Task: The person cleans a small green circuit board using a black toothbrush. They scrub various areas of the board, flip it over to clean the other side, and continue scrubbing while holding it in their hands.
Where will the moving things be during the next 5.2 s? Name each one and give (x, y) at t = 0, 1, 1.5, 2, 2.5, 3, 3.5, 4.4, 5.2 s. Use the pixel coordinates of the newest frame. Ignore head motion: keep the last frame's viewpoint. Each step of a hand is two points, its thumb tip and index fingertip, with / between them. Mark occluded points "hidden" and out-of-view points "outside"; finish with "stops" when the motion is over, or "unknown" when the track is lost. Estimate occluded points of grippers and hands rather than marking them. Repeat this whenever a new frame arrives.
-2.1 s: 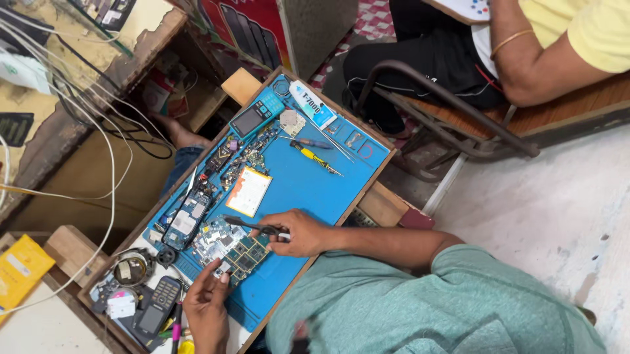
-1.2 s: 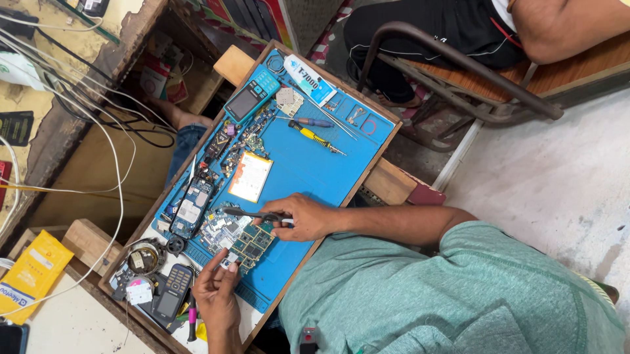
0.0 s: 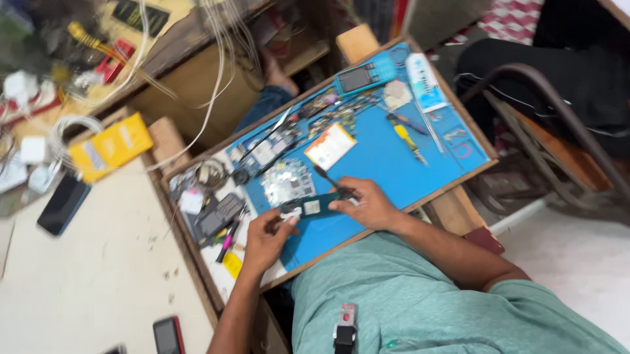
small green circuit board: (311, 206) (319, 205) (317, 205) (323, 210) (323, 210) (322, 213) (324, 213) (316, 206) (319, 209)
black toothbrush: (336, 185) (341, 178) (343, 176) (349, 182) (348, 183) (347, 185) (350, 184) (340, 180) (346, 177)
left hand: (294, 221)/(289, 219) (302, 213)/(298, 200) (304, 216)/(298, 193) (306, 220)/(302, 201) (309, 219)/(303, 201) (309, 217)/(302, 200) (297, 221)/(300, 198) (293, 212)/(297, 191) (295, 213)/(300, 202)
right hand: (330, 208)/(330, 196) (335, 206)/(338, 194) (339, 203)/(335, 185) (342, 211)/(337, 190) (343, 210)/(338, 191) (341, 212)/(337, 194) (345, 212)/(341, 195) (336, 205)/(330, 188) (339, 203)/(340, 192)

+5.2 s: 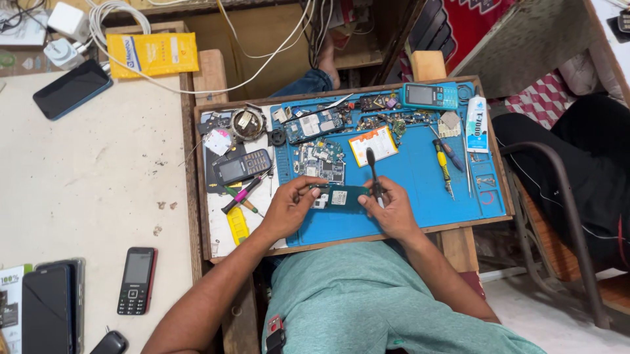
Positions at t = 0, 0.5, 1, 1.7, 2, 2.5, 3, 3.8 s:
small green circuit board: (340, 198) (339, 192) (345, 187) (347, 184) (346, 185) (346, 188) stops
black toothbrush: (375, 177) (381, 170) (383, 169) (397, 172) (396, 171) (390, 168) stops
left hand: (318, 192)/(326, 184) (318, 192)/(327, 183) (323, 207)/(338, 201) (331, 208)/(322, 169) (331, 207)/(320, 168) (332, 209)/(325, 175) (332, 213)/(330, 174) (327, 215)/(329, 183)
right hand: (360, 199)/(363, 189) (368, 190)/(366, 181) (368, 191)/(368, 177) (370, 187)/(379, 170) (370, 188)/(377, 170) (365, 193)/(373, 170) (363, 193)/(369, 170) (360, 203)/(372, 172)

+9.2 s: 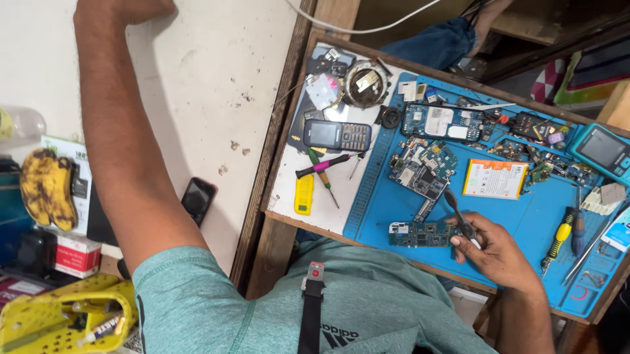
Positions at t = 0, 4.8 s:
left hand: (161, 13)/outside outside

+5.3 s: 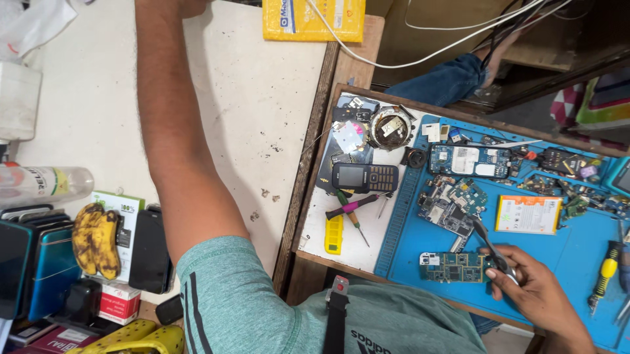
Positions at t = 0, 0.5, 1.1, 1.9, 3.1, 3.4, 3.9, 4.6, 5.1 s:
small green circuit board: (454, 267) (455, 268) (446, 279) (583, 277) (538, 258) (541, 261) (544, 266) (535, 265) (534, 278)
black toothbrush: (495, 254) (502, 265) (548, 336) outside outside outside stops
right hand: (489, 274)/(483, 254) (488, 276)/(483, 256) (472, 299)/(474, 263) (574, 303)/(600, 287) (579, 288)/(621, 265) (563, 294)/(608, 282) (541, 284)/(557, 272) (526, 275)/(531, 266) (544, 275)/(540, 268)

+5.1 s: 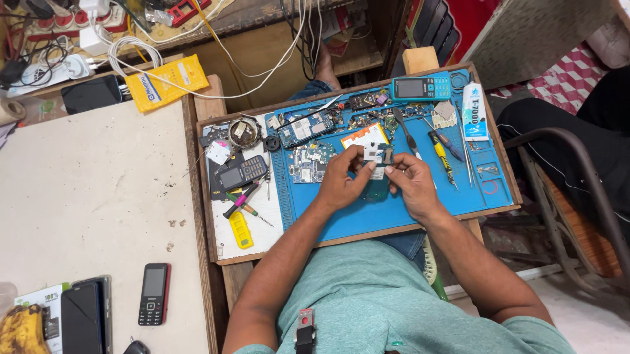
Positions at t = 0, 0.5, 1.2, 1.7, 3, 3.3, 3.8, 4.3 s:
left hand: (375, 165)/(370, 157) (376, 165)/(373, 135) (391, 189)/(373, 126) stops
right hand: (386, 168)/(385, 167) (395, 163)/(390, 162) (399, 161)/(396, 162) (395, 166)/(392, 165) stops

